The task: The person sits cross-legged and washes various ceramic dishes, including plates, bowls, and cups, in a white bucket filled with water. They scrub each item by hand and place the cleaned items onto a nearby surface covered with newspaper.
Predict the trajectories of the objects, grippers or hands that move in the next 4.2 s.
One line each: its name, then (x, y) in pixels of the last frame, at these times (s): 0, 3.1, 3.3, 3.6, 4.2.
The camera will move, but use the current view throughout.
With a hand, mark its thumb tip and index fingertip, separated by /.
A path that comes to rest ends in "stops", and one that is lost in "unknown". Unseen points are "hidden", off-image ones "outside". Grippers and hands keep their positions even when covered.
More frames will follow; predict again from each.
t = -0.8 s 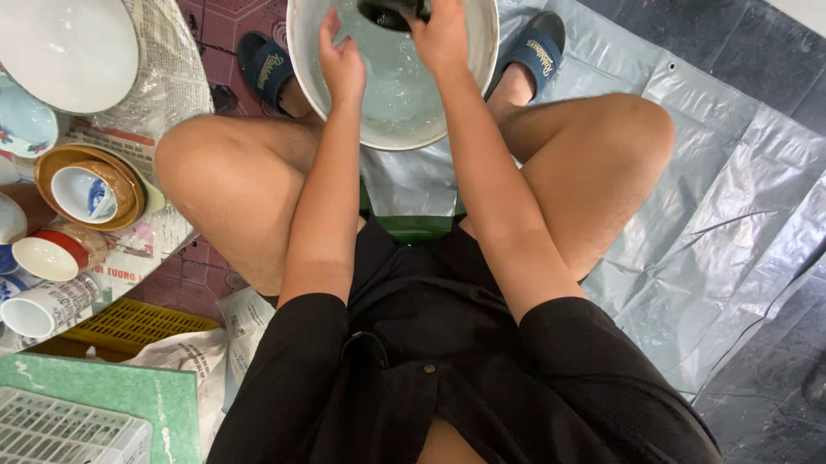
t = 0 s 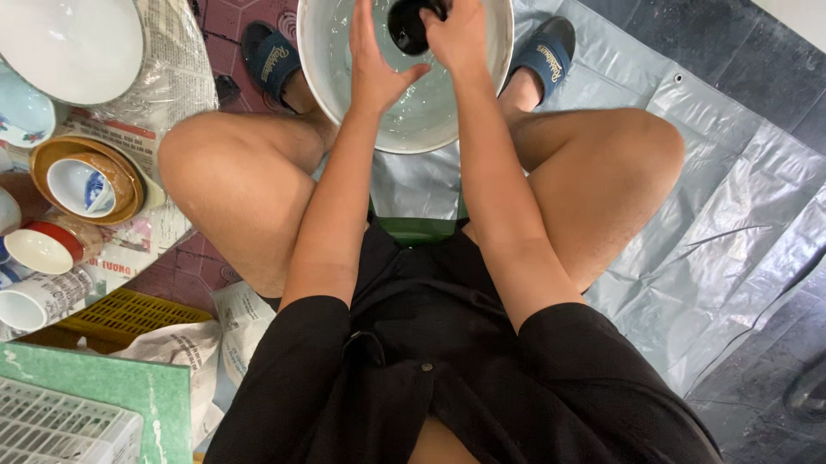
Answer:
black glossy ceramic dish: (413, 24) (45, 59) stops
pale blue floral bowl: (19, 111) (19, 111) (19, 111) (87, 81) (245, 11)
left hand: (427, 65)/outside (145, 105)/(121, 107) (144, 102)/(115, 103) (109, 92)/(88, 102) (279, 48)/outside
right hand: (427, 2)/outside outside (322, 4)/outside outside outside

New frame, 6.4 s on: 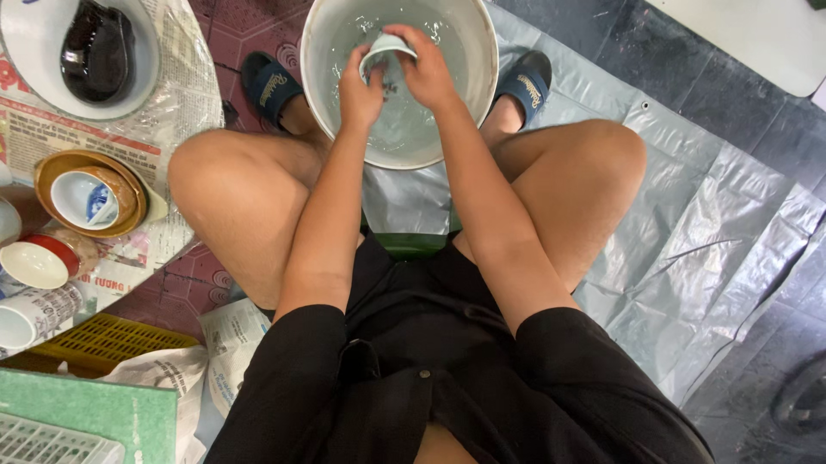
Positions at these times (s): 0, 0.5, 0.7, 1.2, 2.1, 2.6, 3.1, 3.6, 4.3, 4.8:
pale blue floral bowl: (388, 59) (396, 18) (398, 44) (391, 58) (391, 65) (409, 23) (404, 61) (388, 64) (390, 67) (395, 47)
left hand: (379, 64)/(372, 45) (398, 97)/(392, 83) (391, 91)/(388, 85) (375, 67)/(351, 56) (378, 72)/(373, 54) (384, 75)/(353, 29) (384, 81)/(356, 38) (377, 67)/(365, 51) (375, 65)/(373, 57) (385, 72)/(369, 32)
right hand: (400, 53)/(387, 27) (417, 31)/(417, 1) (418, 54)/(412, 25) (402, 69)/(402, 64) (409, 60)/(407, 61) (429, 42)/(438, 0) (426, 59)/(426, 33) (396, 63)/(401, 64) (404, 63)/(409, 69) (414, 54)/(412, 28)

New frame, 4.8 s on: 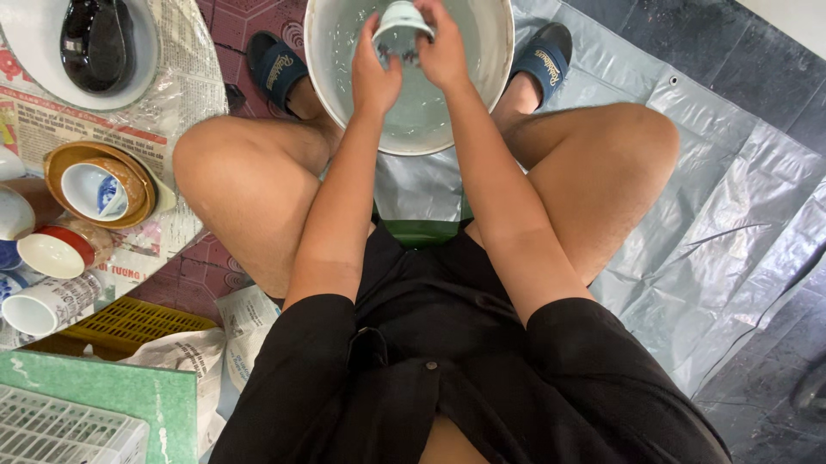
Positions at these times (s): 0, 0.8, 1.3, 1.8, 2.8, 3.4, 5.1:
pale blue floral bowl: (401, 30) (419, 62) (400, 63) (404, 58) (411, 8) (401, 50) hidden
left hand: (391, 57)/(374, 14) (391, 69)/(372, 30) (382, 61)/(377, 56) (389, 56)/(383, 47) (388, 74)/(368, 37) (391, 61)/(364, 37) (397, 70)/(381, 38)
right hand: (422, 36)/(419, 8) (439, 55)/(437, 41) (408, 60)/(414, 52) (413, 55)/(417, 49) (436, 18)/outside (411, 60)/(406, 50) (439, 19)/(438, 18)

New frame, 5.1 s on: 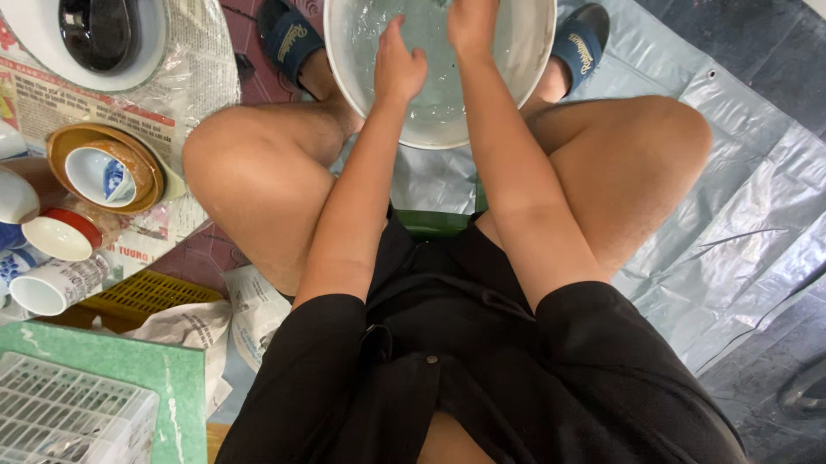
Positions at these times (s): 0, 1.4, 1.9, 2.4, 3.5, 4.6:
left hand: (413, 53)/(397, 16) (404, 44)/(398, 7) (418, 46)/(397, 2) (408, 45)/(388, 0) (408, 45)/(403, 31) (406, 50)/(388, 9)
right hand: outside (439, 39)/(439, 20) unknown

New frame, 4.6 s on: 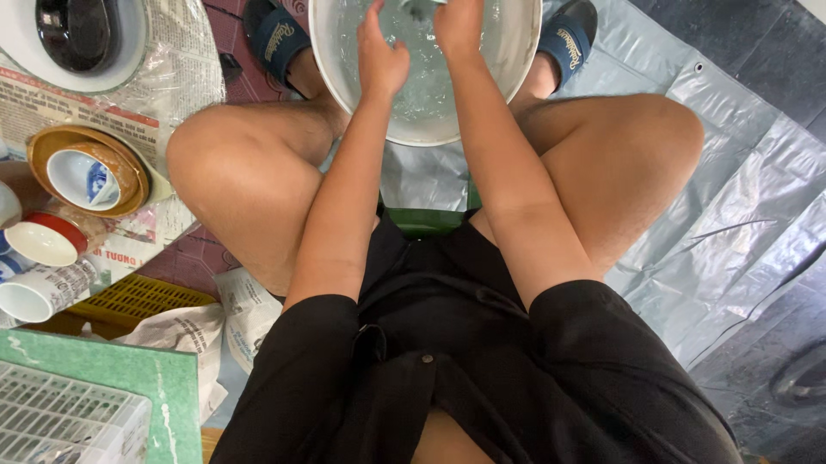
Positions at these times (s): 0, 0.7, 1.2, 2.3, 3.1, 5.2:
pale blue floral bowl: hidden (409, 37) (398, 7) outside outside hidden
left hand: (396, 43)/(377, 2) (388, 27)/(386, 24) (392, 27)/outside (385, 7)/outside (371, 5)/outside (410, 32)/outside

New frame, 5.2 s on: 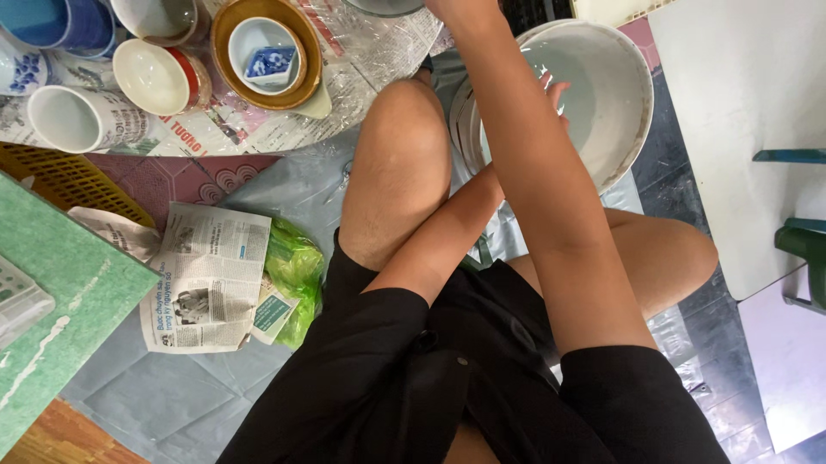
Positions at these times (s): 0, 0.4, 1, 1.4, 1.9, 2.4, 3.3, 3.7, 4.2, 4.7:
small blue-and-white angular dish: (271, 64) (271, 64) (239, 41) (339, 22) hidden hidden (528, 120) (525, 119) (523, 110) (527, 116)
left hand: (560, 118)/(564, 82) (561, 116)/(562, 82) (558, 115)/(561, 81) (551, 109)/(552, 79) (510, 88)/(513, 61) (503, 101)/(499, 94) (510, 115)/(519, 95) (514, 118)/(523, 97) (515, 111)/(514, 91) (519, 109)/(513, 120)

